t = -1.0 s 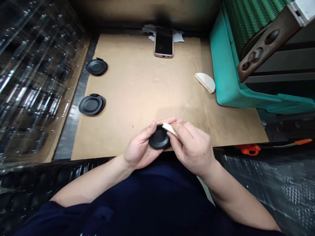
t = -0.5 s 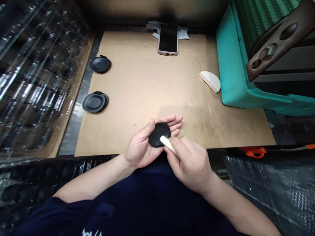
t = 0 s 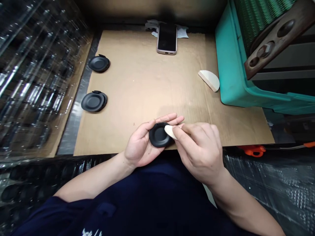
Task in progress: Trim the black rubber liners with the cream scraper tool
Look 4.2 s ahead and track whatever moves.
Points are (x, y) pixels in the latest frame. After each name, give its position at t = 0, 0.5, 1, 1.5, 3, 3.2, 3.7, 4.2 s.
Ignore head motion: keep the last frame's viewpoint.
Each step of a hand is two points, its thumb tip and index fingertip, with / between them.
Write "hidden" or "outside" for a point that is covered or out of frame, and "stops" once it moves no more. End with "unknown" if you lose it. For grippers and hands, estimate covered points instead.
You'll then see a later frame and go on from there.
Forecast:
black oval rubber liner: (160, 134) (161, 134) (160, 135) (160, 135) (155, 139) (153, 140) (129, 131) (81, 100)
cream half-moon scraper tool: (172, 132) (166, 131) (166, 136) (181, 136) (192, 117) stops
left hand: (155, 118)/(176, 115) (158, 120)/(177, 118) (154, 116)/(177, 118) (147, 113)/(178, 116) (169, 153)/(138, 106) (164, 150)/(153, 124) (141, 135)/(132, 113) (105, 106)/(81, 88)
right hand: (179, 134)/(174, 128) (175, 134)/(168, 128) (174, 138)/(167, 132) (183, 139)/(178, 131) (190, 125)/(193, 115) (193, 125)/(196, 115) (195, 126)/(198, 120) (197, 127)/(199, 122)

